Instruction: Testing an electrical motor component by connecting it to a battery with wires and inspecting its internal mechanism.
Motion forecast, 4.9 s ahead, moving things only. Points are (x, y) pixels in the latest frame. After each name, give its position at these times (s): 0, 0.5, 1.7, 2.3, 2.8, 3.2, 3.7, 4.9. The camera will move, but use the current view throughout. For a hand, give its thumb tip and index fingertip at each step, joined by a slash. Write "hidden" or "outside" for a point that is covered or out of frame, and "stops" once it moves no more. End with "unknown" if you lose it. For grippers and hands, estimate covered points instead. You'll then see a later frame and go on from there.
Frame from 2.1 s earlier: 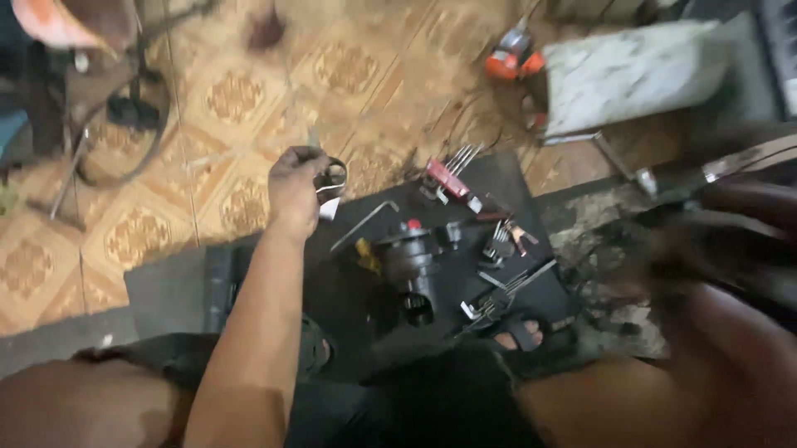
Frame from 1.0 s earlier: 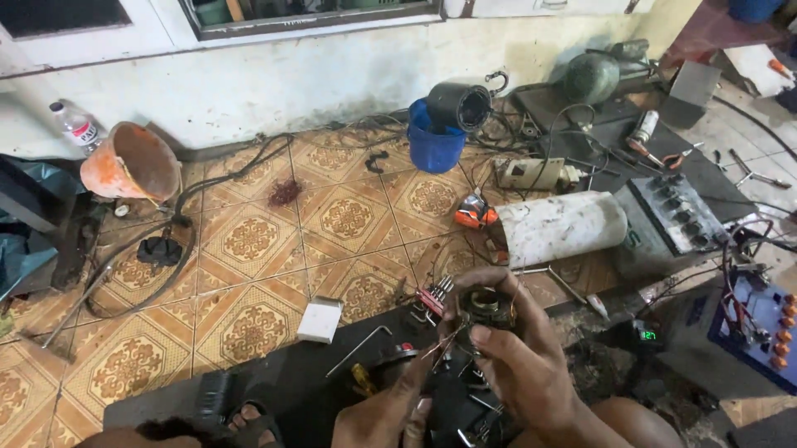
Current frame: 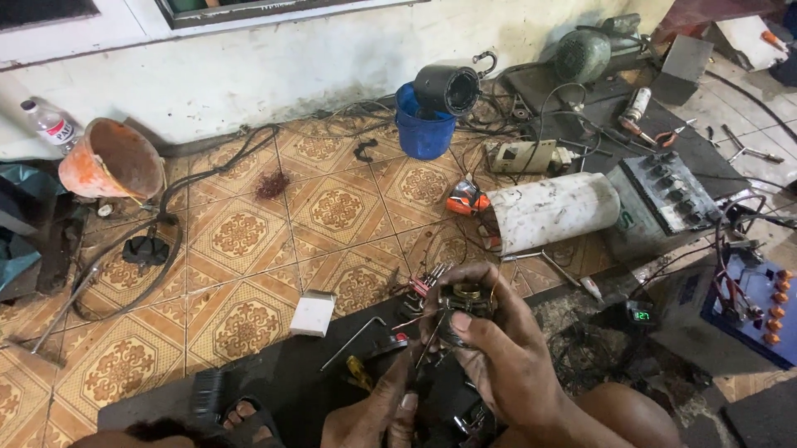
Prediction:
black solenoid coil with copper wires: (464, 309) (465, 313) (459, 320) (456, 322) (439, 344) (458, 339) (485, 346) (463, 351)
metal scissors: (423, 353) (419, 357) (424, 362) (415, 360) (388, 363) (395, 370) (421, 376) (425, 381)
left hand: (407, 393)/(413, 349) (410, 406)/(414, 357) (406, 384)/(405, 365) (413, 373)/(408, 336) (387, 390)/(394, 347) (403, 407)/(406, 359) (416, 396)/(434, 359) (427, 395)/(428, 364)
right hand: (457, 322)/(447, 284) (454, 327)/(449, 285) (484, 320)/(445, 279) (462, 333)/(443, 287) (441, 367)/(421, 316) (444, 372)/(435, 320) (468, 370)/(466, 318) (447, 389)/(436, 359)

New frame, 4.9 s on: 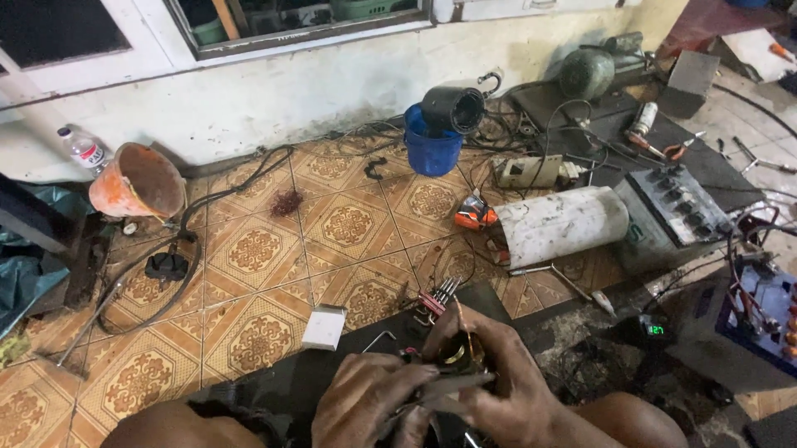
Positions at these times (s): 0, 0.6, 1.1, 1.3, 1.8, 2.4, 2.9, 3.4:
black solenoid coil with copper wires: (460, 358) (466, 378) (462, 380) (460, 376) (467, 365) (471, 345) (466, 339) (465, 347)
metal scissors: (426, 389) (418, 383) (409, 390) (404, 379) (418, 381) (422, 339) (410, 337) (404, 326)
left hand: (428, 403)/(429, 373) (426, 407)/(432, 382) (420, 415)/(423, 388) (422, 401)/(423, 387) (422, 401)/(429, 380) (434, 358)/(440, 346) (430, 349)/(424, 331) (412, 348)/(416, 331)
right hand: (445, 395)/(435, 368) (461, 411)/(447, 375) (442, 421)/(444, 381) (440, 415)/(438, 379) (457, 408)/(448, 378) (454, 376)/(446, 342) (444, 363)/(449, 325) (439, 371)/(447, 333)

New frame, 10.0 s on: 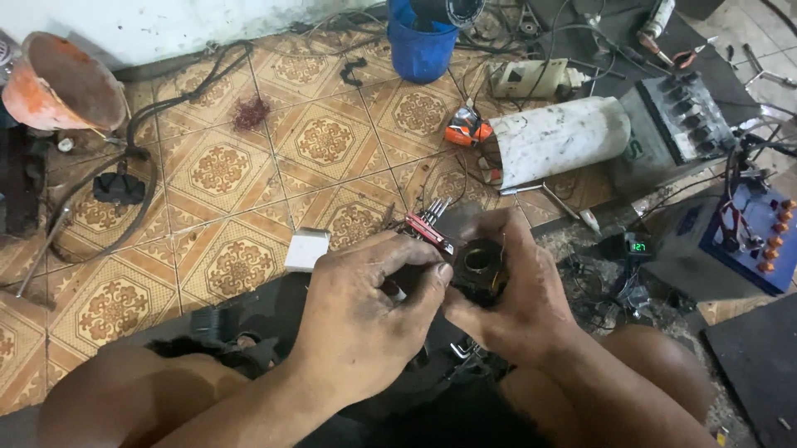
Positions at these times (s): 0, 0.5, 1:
left hand: (440, 279)/(442, 270) (449, 298)/(453, 252) (445, 301)/(456, 274)
right hand: (447, 296)/(468, 230) (461, 302)/(460, 244) (449, 323)/(451, 249)

